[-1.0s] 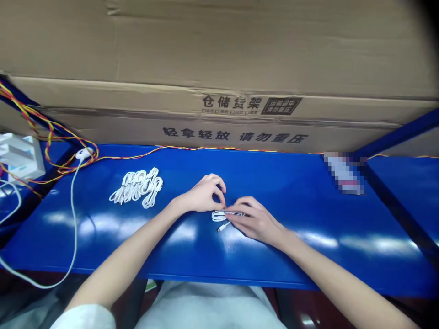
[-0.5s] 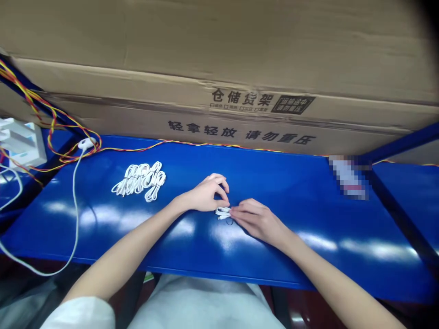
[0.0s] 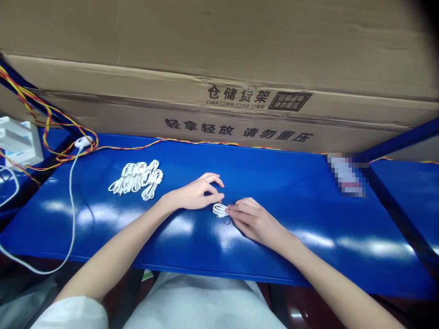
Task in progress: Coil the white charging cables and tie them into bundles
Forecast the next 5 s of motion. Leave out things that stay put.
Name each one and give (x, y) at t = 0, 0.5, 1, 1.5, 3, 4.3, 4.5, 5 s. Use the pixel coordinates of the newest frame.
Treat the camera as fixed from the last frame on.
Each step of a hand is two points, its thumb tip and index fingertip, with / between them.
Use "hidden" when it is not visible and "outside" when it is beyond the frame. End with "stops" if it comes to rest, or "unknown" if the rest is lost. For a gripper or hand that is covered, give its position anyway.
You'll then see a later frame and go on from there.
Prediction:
thin white charging cable: (222, 210) (225, 209) (227, 212) (228, 211) (232, 211) (230, 211) (229, 211) (231, 215)
left hand: (225, 198)/(221, 207) (226, 213)/(228, 211) (228, 215)/(232, 214) (227, 213)/(228, 208) (228, 204)/(227, 206) (225, 214)/(229, 208) (226, 215)/(231, 214) (223, 221)/(229, 223)
right hand: (233, 219)/(222, 214) (233, 217)/(225, 217) (234, 215)/(231, 215) (232, 213)/(225, 208) (233, 213)/(230, 217) stops

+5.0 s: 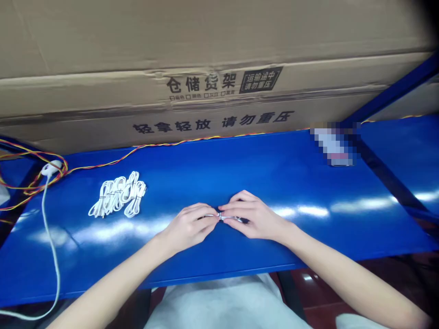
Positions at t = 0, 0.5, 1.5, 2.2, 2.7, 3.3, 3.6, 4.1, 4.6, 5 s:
thin white charging cable: (220, 216) (224, 215) (215, 224) (212, 228) (213, 213) (140, 190) (140, 188) (140, 188) (140, 188) (140, 184)
small black cable tie: (220, 216) (220, 214) hidden (211, 223) hidden hidden hidden hidden hidden hidden
left hand: (215, 222)/(222, 223) (214, 225)/(224, 221) (215, 227)/(222, 227) (223, 243)/(222, 228) (223, 232)/(223, 211) (143, 204)/(147, 192) (183, 198)/(180, 183) (206, 216)/(200, 176) (205, 215)/(200, 176) (159, 179)/(149, 179)
right hand: (227, 222)/(219, 216) (223, 219)/(220, 211) (221, 226)/(224, 225) (227, 227)/(218, 219) (226, 230)/(216, 194) (231, 217)/(216, 202) (231, 207)/(225, 181) (231, 210)/(226, 171) (231, 207)/(225, 170) (232, 206)/(225, 171)

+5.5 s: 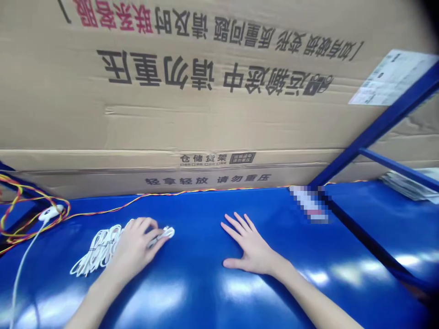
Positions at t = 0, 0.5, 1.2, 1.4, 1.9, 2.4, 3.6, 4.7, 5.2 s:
thin white charging cable: (163, 235) (190, 252) (208, 257) (206, 258) (202, 261) (205, 256) (195, 257) (203, 257) (220, 259)
small black cable tie: hidden (188, 251) (205, 260) (203, 260) (205, 260) (215, 254) (251, 212) (248, 212) hidden
left hand: (166, 237)/(164, 234) (184, 268)/(194, 244) (201, 268)/(204, 264) (199, 268)/(205, 263) (200, 264)/(205, 263) (203, 263)/(204, 259) (196, 269)/(199, 258) (187, 262)/(183, 252) (157, 247)/(165, 243)
right hand: (225, 267)/(220, 223) (218, 261)/(210, 245) (213, 269)/(206, 260) (215, 266)/(210, 263) (218, 264)/(208, 264) (214, 262)/(216, 264) (252, 212)/(252, 207) (233, 260)/(237, 265) (285, 235)/(288, 238)

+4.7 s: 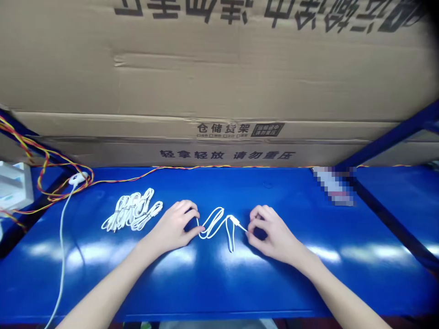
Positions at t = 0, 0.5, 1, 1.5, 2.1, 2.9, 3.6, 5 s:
thin white charging cable: (219, 226) (235, 230) (256, 229) (247, 238) (259, 229) (243, 248) (241, 252) (271, 212)
left hand: (203, 229)/(199, 220) (175, 214)/(182, 211) (160, 211)/(172, 206) (193, 221)/(194, 216) (206, 227)/(205, 221) (190, 228)/(190, 226) (219, 219)/(234, 216) (139, 219)/(137, 207)
right hand: (249, 232)/(252, 236) (304, 214)/(306, 217) (362, 227)/(367, 233) (306, 209)/(304, 204) (219, 226)/(215, 225) (242, 201)/(239, 201) (253, 230)/(244, 224) (296, 233)/(288, 226)

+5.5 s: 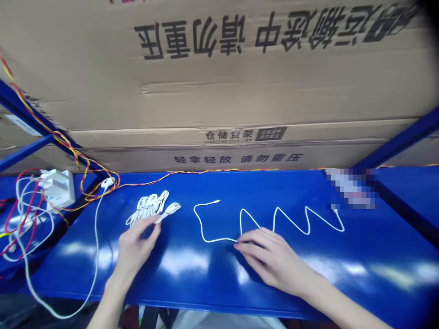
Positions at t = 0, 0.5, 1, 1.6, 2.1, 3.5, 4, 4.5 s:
thick white charging cable: (165, 213) (231, 208) (230, 219) (233, 216) (267, 184) (237, 204) (225, 210) (225, 198)
small black cable tie: (165, 214) (232, 208) (227, 221) (227, 223) hidden hidden hidden hidden
left hand: (160, 224)/(161, 219) (230, 217)/(229, 203) (225, 219)/(226, 223) (224, 220)/(223, 223) (215, 185)/(211, 187) (227, 200)/(233, 209) (226, 209)/(230, 205) (207, 187)/(202, 188)
right hand: (247, 253)/(234, 250) (233, 200)/(229, 198) (232, 213)/(230, 214) (239, 208)/(239, 208) (272, 180)/(273, 179) (245, 193)/(244, 176) (229, 202)/(224, 184) (249, 199)/(244, 185)

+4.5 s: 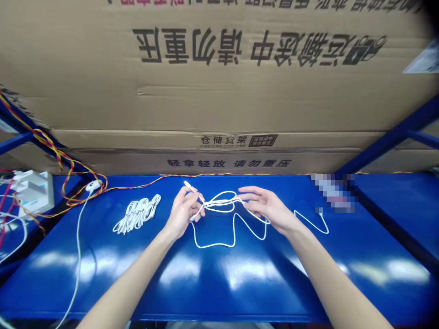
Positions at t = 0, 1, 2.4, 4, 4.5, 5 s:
thick white charging cable: (219, 202) (214, 211) (234, 223) (240, 249) (236, 254) (244, 259)
left hand: (201, 191)/(196, 192) (215, 210)/(210, 210) (109, 177)/(109, 175) (201, 188)/(200, 189) (203, 205)/(201, 200) (204, 210)/(198, 210)
right hand: (242, 204)/(238, 190) (221, 216)/(224, 221) (406, 209)/(399, 203) (297, 199)/(298, 199) (291, 209)/(293, 209) unknown

